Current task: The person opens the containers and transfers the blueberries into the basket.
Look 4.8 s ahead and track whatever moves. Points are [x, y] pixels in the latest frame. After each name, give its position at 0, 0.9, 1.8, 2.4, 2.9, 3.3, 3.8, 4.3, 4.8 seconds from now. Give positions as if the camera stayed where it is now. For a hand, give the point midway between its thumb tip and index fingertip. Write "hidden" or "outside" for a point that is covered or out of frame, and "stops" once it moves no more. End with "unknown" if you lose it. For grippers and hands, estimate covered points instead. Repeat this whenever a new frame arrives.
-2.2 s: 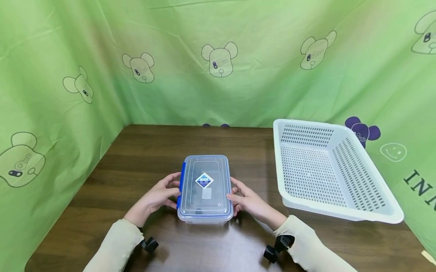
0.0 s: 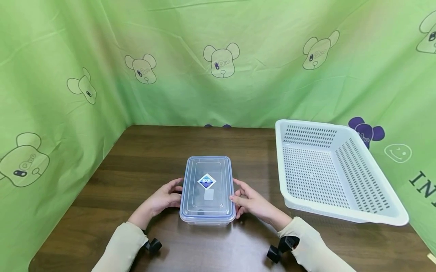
clear plastic lid with blue rim and diamond label: [208, 187] [208, 188] [188, 176] [148, 180] [137, 195] [136, 203] stops
left hand: [194, 188] [196, 191] [175, 182] [135, 187] [122, 200] [122, 206] [121, 198] [134, 181] [183, 188]
right hand: [243, 189] [244, 190] [225, 179] [182, 183] [162, 198] [155, 213] [156, 212] [184, 182] [201, 184]

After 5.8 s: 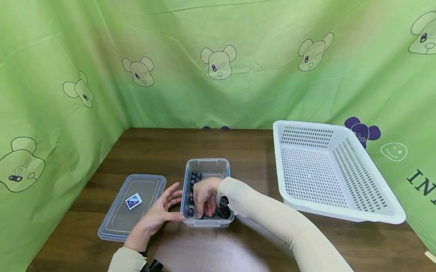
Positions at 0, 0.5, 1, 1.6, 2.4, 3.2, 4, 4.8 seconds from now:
blueberry: [202, 216] [204, 213] [215, 187] [256, 157] [296, 160] [298, 170] stops
right hand: [211, 216] [213, 211] [228, 186] [268, 157] [306, 159] [309, 171] [298, 150] [240, 158]

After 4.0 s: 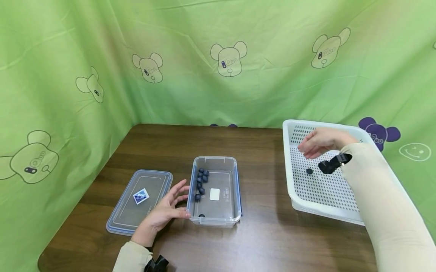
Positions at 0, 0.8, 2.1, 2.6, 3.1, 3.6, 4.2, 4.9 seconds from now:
blueberry: [205, 179] [205, 179] [206, 180] [209, 178] [219, 164] [248, 145] [288, 142] [320, 168]
right hand: [310, 151] [250, 159] [217, 181] [221, 178] [233, 164] [261, 148] [298, 144] [330, 169]

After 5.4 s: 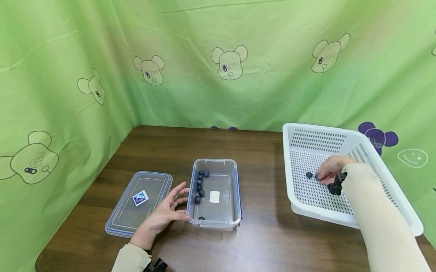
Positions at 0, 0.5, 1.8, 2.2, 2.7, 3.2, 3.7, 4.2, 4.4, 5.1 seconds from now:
blueberry: [206, 174] [206, 174] [206, 174] [206, 174] [206, 174] [206, 174] [206, 175] [206, 176] [206, 176] [222, 165]

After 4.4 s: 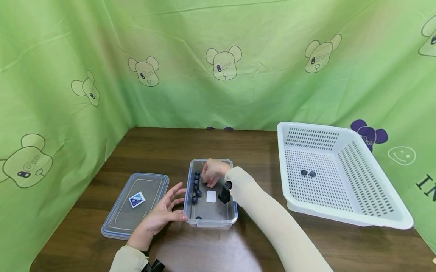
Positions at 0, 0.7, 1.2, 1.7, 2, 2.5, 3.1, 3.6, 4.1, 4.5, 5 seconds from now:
blueberry: [202, 176] [219, 165] [247, 150] [279, 143] [297, 147] [317, 164] [320, 175] stops
right hand: [215, 181] [231, 166] [258, 150] [289, 145] [307, 148] [327, 165] [329, 175] [331, 175] [327, 161] [307, 151] [276, 153]

